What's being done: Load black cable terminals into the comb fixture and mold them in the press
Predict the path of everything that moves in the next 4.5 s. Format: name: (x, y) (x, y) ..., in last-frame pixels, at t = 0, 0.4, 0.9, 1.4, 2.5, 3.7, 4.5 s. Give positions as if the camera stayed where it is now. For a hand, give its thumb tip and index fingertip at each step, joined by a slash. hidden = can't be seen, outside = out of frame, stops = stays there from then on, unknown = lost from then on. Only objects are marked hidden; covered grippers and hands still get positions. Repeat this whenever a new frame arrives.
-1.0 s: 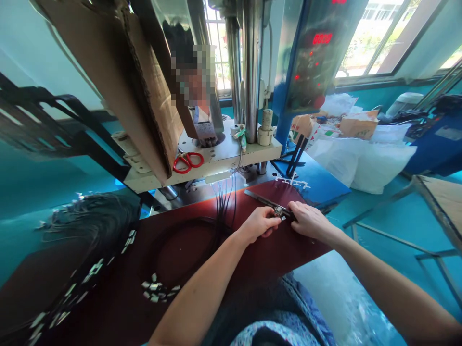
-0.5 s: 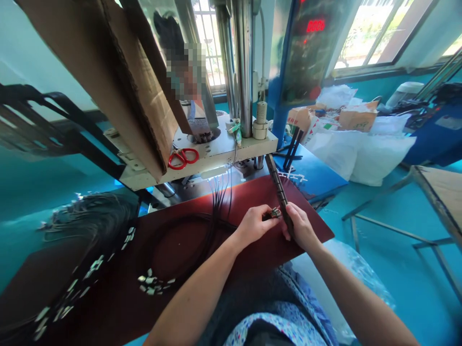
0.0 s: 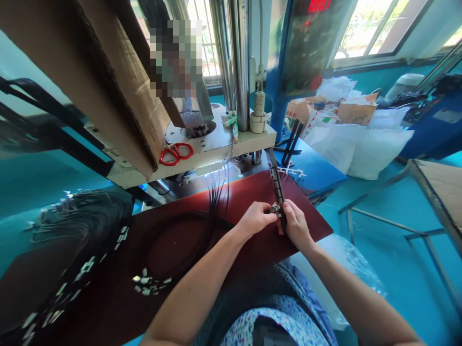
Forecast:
dark metal comb fixture: (277, 189) (274, 190) (273, 189) (270, 191) (272, 191) (271, 192) (266, 191)
left hand: (278, 216)/(279, 222) (278, 209)/(275, 215) (275, 210)/(270, 214) (270, 199)/(268, 204) (264, 193)/(262, 196) (262, 187)/(260, 192) (261, 186)/(259, 191)
right hand: (284, 202)/(278, 210) (281, 201)/(276, 211) (280, 203)/(274, 193) (278, 204)/(272, 194) (280, 203)/(274, 193) (279, 203)/(272, 195) (274, 204)/(270, 194)

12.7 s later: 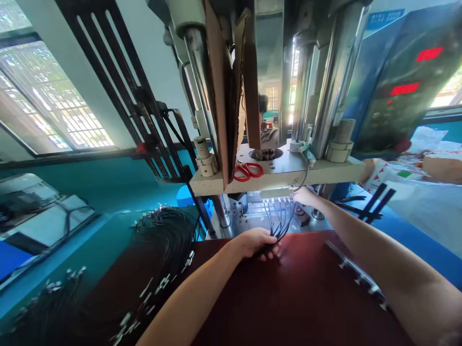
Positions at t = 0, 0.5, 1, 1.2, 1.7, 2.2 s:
black cable bundle with terminals: (260, 246) (245, 235) (250, 240) (248, 239) (246, 256) (247, 259)
left hand: (279, 241)/(279, 246) (265, 217)/(266, 220) (269, 219)/(269, 222) (259, 233)/(254, 226) (248, 248)/(248, 252) (276, 208)/(277, 198)

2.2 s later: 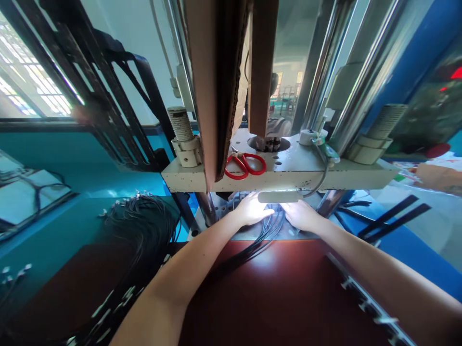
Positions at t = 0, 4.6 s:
left hand: (275, 211)/(277, 199) (240, 205)/(245, 194)

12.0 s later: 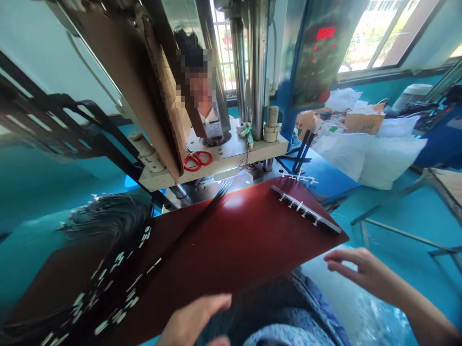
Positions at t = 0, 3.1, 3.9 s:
black cable bundle with terminals: hidden outside (232, 238)
right hand: (327, 258)/(321, 256) outside/(242, 299) (275, 237)/(255, 243)

